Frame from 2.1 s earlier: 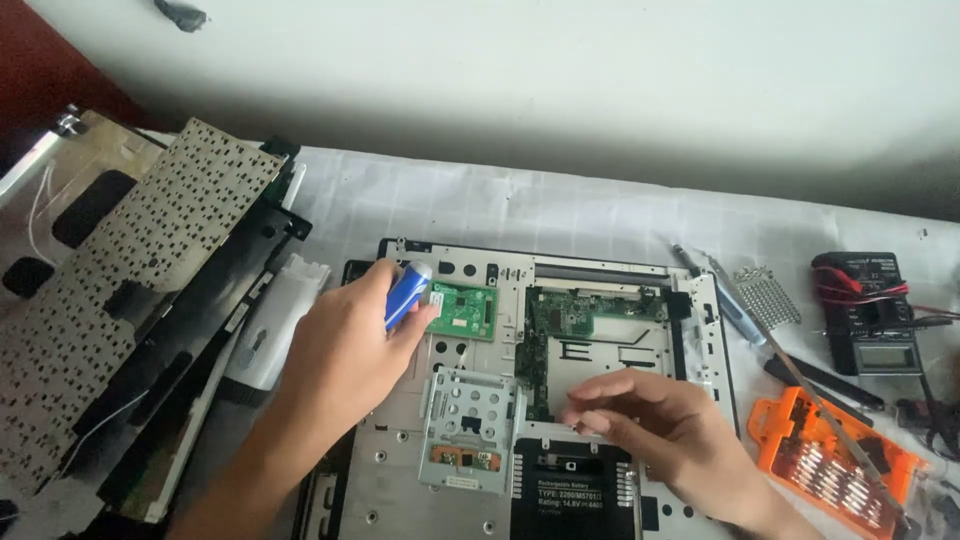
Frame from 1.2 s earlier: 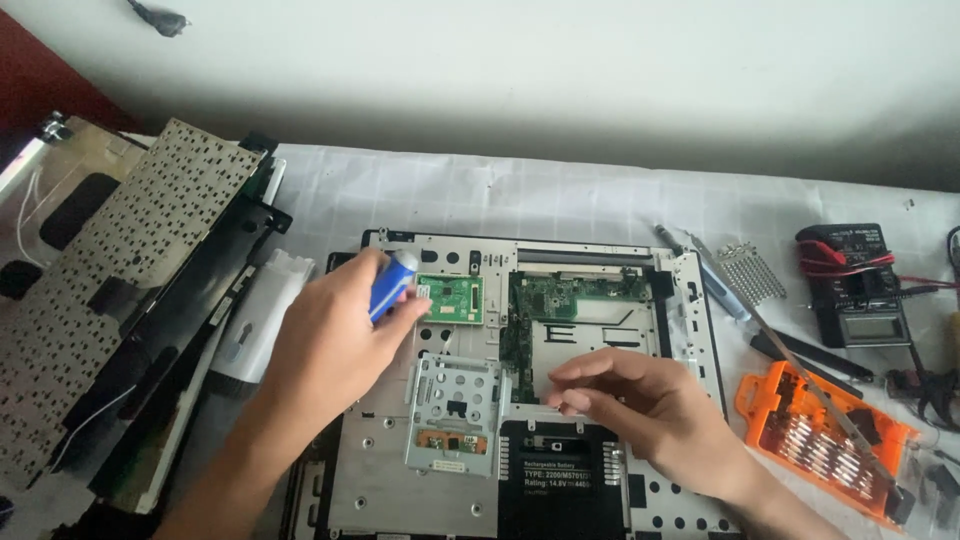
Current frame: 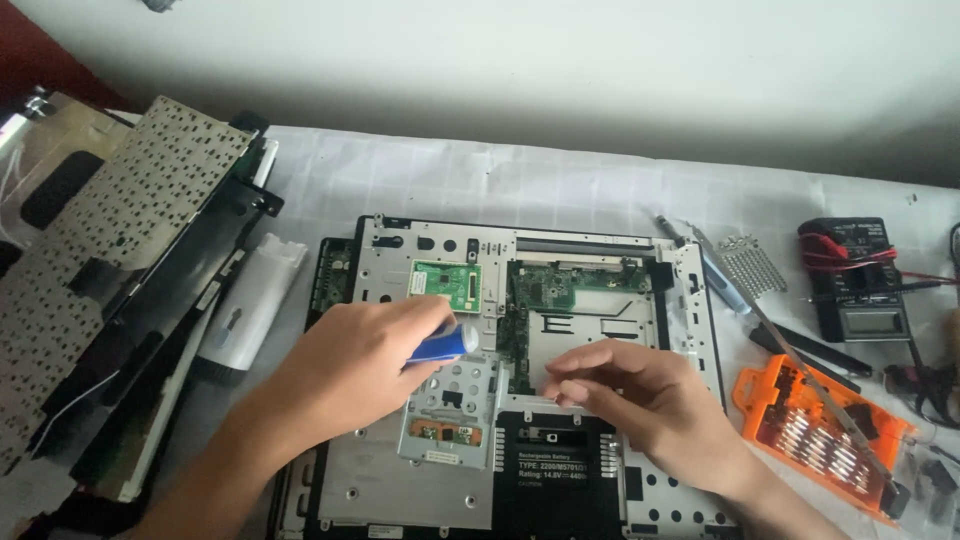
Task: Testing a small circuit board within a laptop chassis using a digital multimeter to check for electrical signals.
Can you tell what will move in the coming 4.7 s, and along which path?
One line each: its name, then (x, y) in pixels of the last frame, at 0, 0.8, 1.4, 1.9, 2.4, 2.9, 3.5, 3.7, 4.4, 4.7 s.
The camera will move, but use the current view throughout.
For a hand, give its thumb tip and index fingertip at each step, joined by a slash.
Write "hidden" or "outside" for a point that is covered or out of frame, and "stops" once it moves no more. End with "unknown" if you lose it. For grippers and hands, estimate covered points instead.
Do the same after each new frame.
blue-handled screwdriver: (435, 347) (432, 345) (427, 332) (446, 321) (381, 268) (401, 287) (401, 319) (471, 373) (421, 281) (422, 288)
small green circuit board: (446, 287) (446, 287) (446, 287) (446, 287) (446, 287) (449, 285) (470, 307) (538, 383) (565, 367) (572, 362)
perforated metal touchpad bracket: (450, 408) (450, 408) (449, 397) (468, 368) (464, 382) stops
left hand: (443, 364)/(433, 342) (434, 360)/(437, 331) (444, 353)/(437, 326) (444, 331)/(443, 311) (418, 271)/(410, 273) (432, 299)/(406, 269) (453, 340)/(444, 311) (514, 408)/(504, 385) (423, 301)/(410, 255) (437, 302)/(436, 269)
right hand: (569, 396)/(547, 372) (581, 388)/(559, 375) (607, 349)/(588, 342) (596, 359)/(578, 347) (598, 359)/(578, 347) (594, 356)/(576, 347) (569, 398)/(554, 356) (555, 419)/(538, 397) (587, 379)/(577, 353) (595, 363)/(577, 329)

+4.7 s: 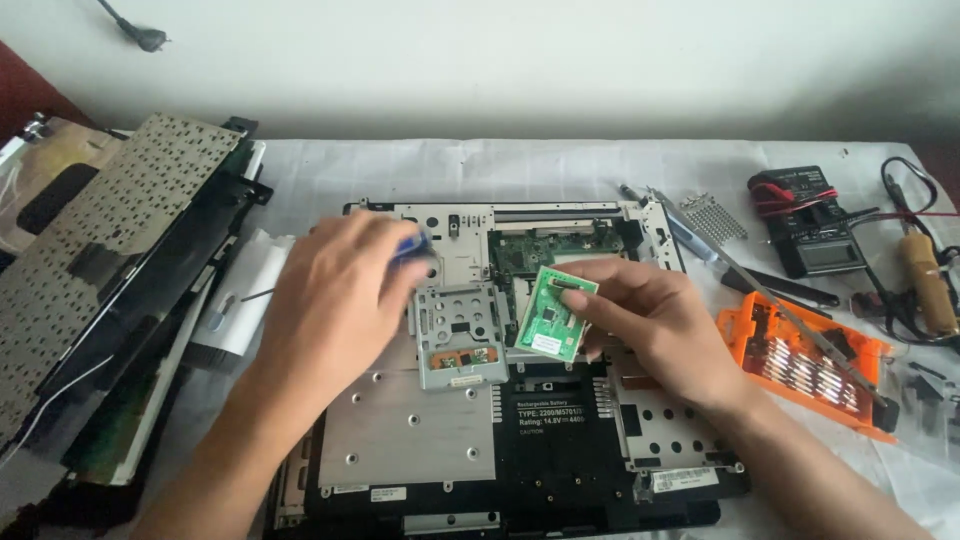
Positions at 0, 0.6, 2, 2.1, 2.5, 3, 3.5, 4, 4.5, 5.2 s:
blue-handled screwdriver: (402, 251) (354, 255) stops
small green circuit board: (555, 315) (551, 304) (536, 321) (535, 322) (536, 322) (534, 327) (530, 334) (532, 358) (540, 360) (537, 370)
black digital multimeter: (804, 220) (804, 220) (804, 220) (804, 220) (804, 220) (804, 220) (804, 220) (804, 220) (800, 217) (795, 186)
red test lead: (795, 198) (795, 198) (795, 198) (795, 198) (795, 198) (795, 198) (795, 198) (795, 198) (795, 198) (762, 187)
left hand: (418, 264)/(414, 234) (474, 397)/(487, 274) (503, 316)/(511, 280) (503, 316)/(511, 280) (503, 319)/(508, 286) (506, 326)/(512, 296) (526, 376)/(536, 284) (526, 407)/(523, 322) (531, 408)/(535, 320) (522, 347)/(514, 272)
right hand: (574, 301)/(554, 277) (582, 295)/(564, 281) (575, 328)/(565, 291) (579, 327)/(565, 291) (582, 325)/(564, 290) (577, 332)/(562, 299) (571, 330)/(552, 302) (705, 326)/(687, 311) (794, 243)/(850, 166) (774, 249)/(836, 125)

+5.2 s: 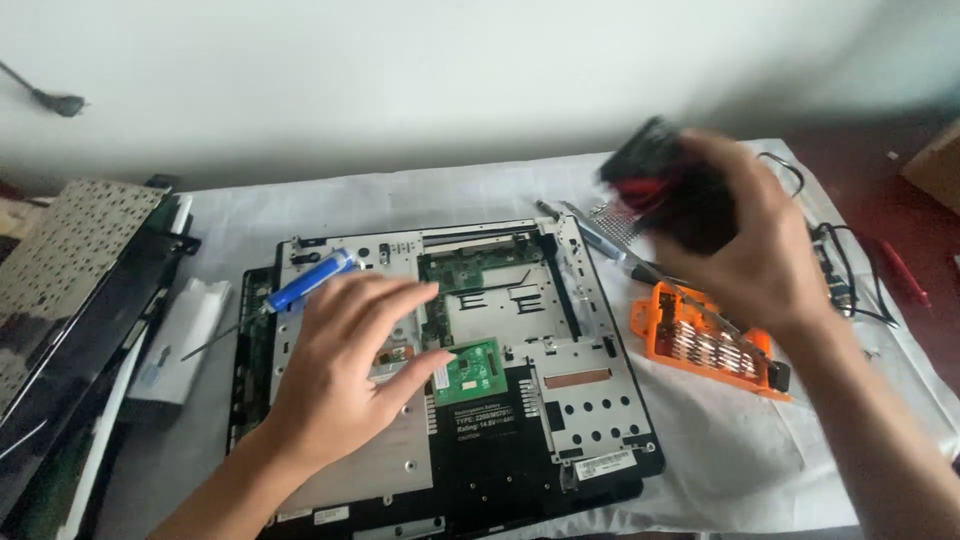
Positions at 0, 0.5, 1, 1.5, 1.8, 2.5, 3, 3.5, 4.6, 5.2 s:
black digital multimeter: (675, 187) (474, 279) (472, 293) (490, 236) (520, 211) (557, 217) (580, 162) (497, 224) (480, 251) (478, 256)
red test lead: (645, 192) (457, 289) (454, 305) (456, 235) (498, 223) (377, 140) (201, 110) (248, 185) stops
black test probe with lead: hidden (485, 322) (484, 344) (436, 309) (486, 305) (392, 278) (184, 276) hidden (237, 265) (237, 265)
left hand: (451, 357)/(433, 290) (418, 327)/(413, 285) (426, 338)/(432, 302) (412, 279)/(417, 245) (457, 244)/(453, 194) (326, 155)/(363, 180) (0, 133)/(85, 147) (250, 208)/(200, 169) (464, 244)/(466, 249) (460, 252)/(467, 233)
right hand: (659, 244)/(687, 137) (489, 341)/(494, 210) (488, 337)/(467, 285) (527, 268)/(521, 229) (566, 235)/(526, 230) (603, 226)/(571, 198) (623, 175)/(591, 166) (538, 243)/(538, 239) (529, 258)/(501, 259) (530, 255)/(505, 239)

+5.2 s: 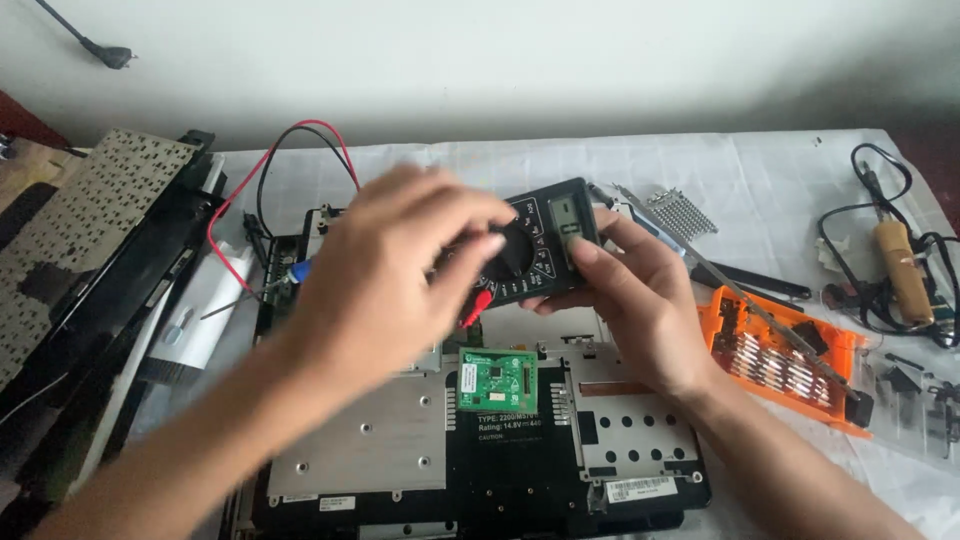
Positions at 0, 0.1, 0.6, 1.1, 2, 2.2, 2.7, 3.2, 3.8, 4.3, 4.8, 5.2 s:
black digital multimeter: (518, 245) (512, 245) (507, 243) (512, 242) (515, 236) (482, 255) (475, 263) (470, 264) (492, 249) (558, 208) (554, 234) (553, 249)
red test lead: (278, 144) (278, 144) (278, 144) (278, 144) (278, 144) (278, 144) (278, 144) (278, 144) (278, 144) (314, 120) (312, 158) (330, 157)
left hand: (497, 239)/(507, 218) (522, 264)/(503, 229) (501, 248)/(500, 233) (469, 234)/(475, 216) (467, 264)/(459, 222) (482, 283)/(485, 246) (450, 264)/(486, 265) (479, 277)/(427, 285) (416, 240)/(420, 221) (397, 228)/(403, 209) (418, 233)/(421, 218) (290, 203)/(299, 190)
right hand: (579, 249)/(551, 228) (574, 255)/(554, 235) (563, 270)/(579, 249) (574, 256)/(569, 237) (584, 247)/(566, 220) (556, 277)/(553, 247) (546, 284)/(544, 252) (544, 309)/(556, 271) (564, 276)/(563, 245) (631, 212)/(594, 219) (613, 214)/(599, 204) (587, 237)/(614, 203)

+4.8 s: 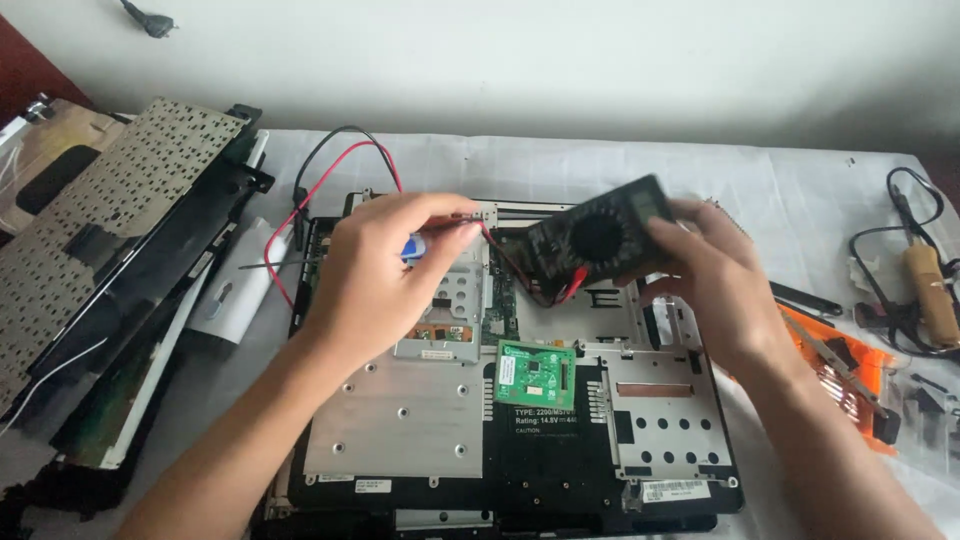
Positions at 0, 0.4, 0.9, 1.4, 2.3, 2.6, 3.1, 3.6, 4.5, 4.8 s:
black digital multimeter: (597, 240) (595, 255) (594, 263) (595, 263) (591, 255) stops
red test lead: (360, 145) (369, 146) (367, 149) (378, 145) (472, 131) (507, 201) (499, 206) (465, 118) (860, 230) (755, 125)
black test probe with lead: (300, 218) (298, 209) (295, 200) (344, 200) (478, 199) (530, 281) (635, 250) (730, 214) (898, 214) (914, 203)
left hand: (470, 229)/(472, 214) (336, 190)/(344, 177) (297, 214)/(276, 173) (282, 224)/(292, 230) (419, 201)/(437, 199) (492, 274)/(510, 255) (500, 307)/(534, 236) (449, 236)/(486, 201) (726, 198)/(804, 139) (727, 134)/(708, 114)
right hand: (657, 223)/(641, 213) (629, 245)/(655, 213) (626, 248)/(660, 199) (643, 234)/(651, 214) (608, 309)/(586, 307) (562, 338)/(559, 293) (615, 284)/(590, 282) (715, 224)/(697, 230) (914, 192)/(888, 184) (904, 196)/(867, 210)

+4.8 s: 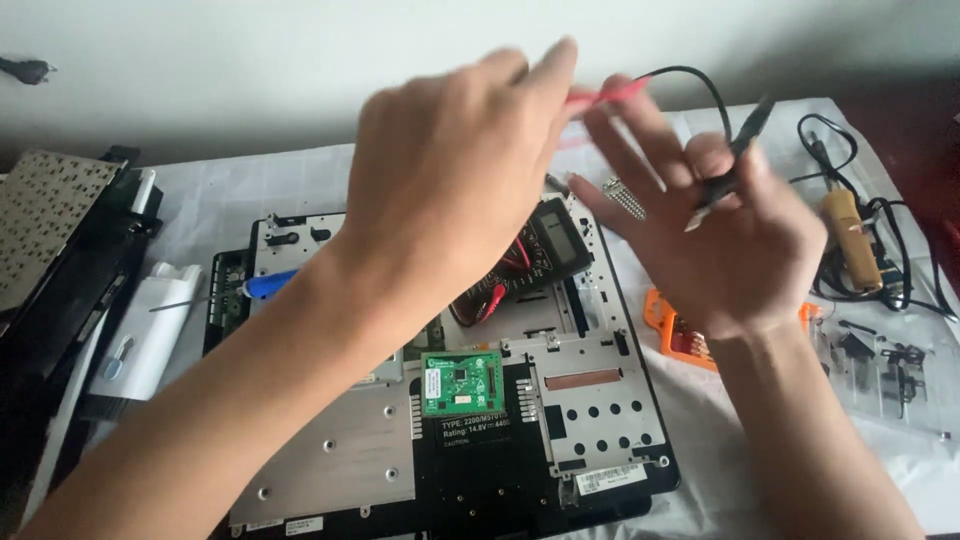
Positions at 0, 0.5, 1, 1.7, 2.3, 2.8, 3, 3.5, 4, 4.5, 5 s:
black digital multimeter: (521, 261) (514, 245) (513, 241) (328, 378) (213, 367) (302, 496) (285, 451) (283, 367) (256, 415) stops
red test lead: (603, 96) (646, 107) (621, 74) (504, 127) (485, 188) (501, 243) (548, 240) (575, 264) (580, 469) (562, 393) (485, 357)
black test probe with lead: (732, 160) (758, 142) (733, 130) (665, 148) (627, 165) (731, 158) (761, 155) (839, 150) (699, 182) (526, 222) (504, 238)
left hand: (580, 109)/(558, 90) (542, 306)/(557, 291) (518, 292)/(512, 204) (248, 362)/(391, 368) (284, 360)/(289, 279) outside/(374, 404) (325, 467)/(341, 364) (351, 374)/(254, 285) outside (427, 444)/(455, 371) (583, 476)/(612, 435)
right hand: (740, 151)/(702, 172) (765, 146)/(739, 142) (728, 145)/(704, 140) (643, 164)/(628, 180) (606, 183)/(586, 200) (780, 223)/(799, 217) (858, 158)/(873, 162) (845, 247)/(821, 239) (934, 164)/(910, 201) (484, 248)/(479, 245) (470, 254)/(473, 263)

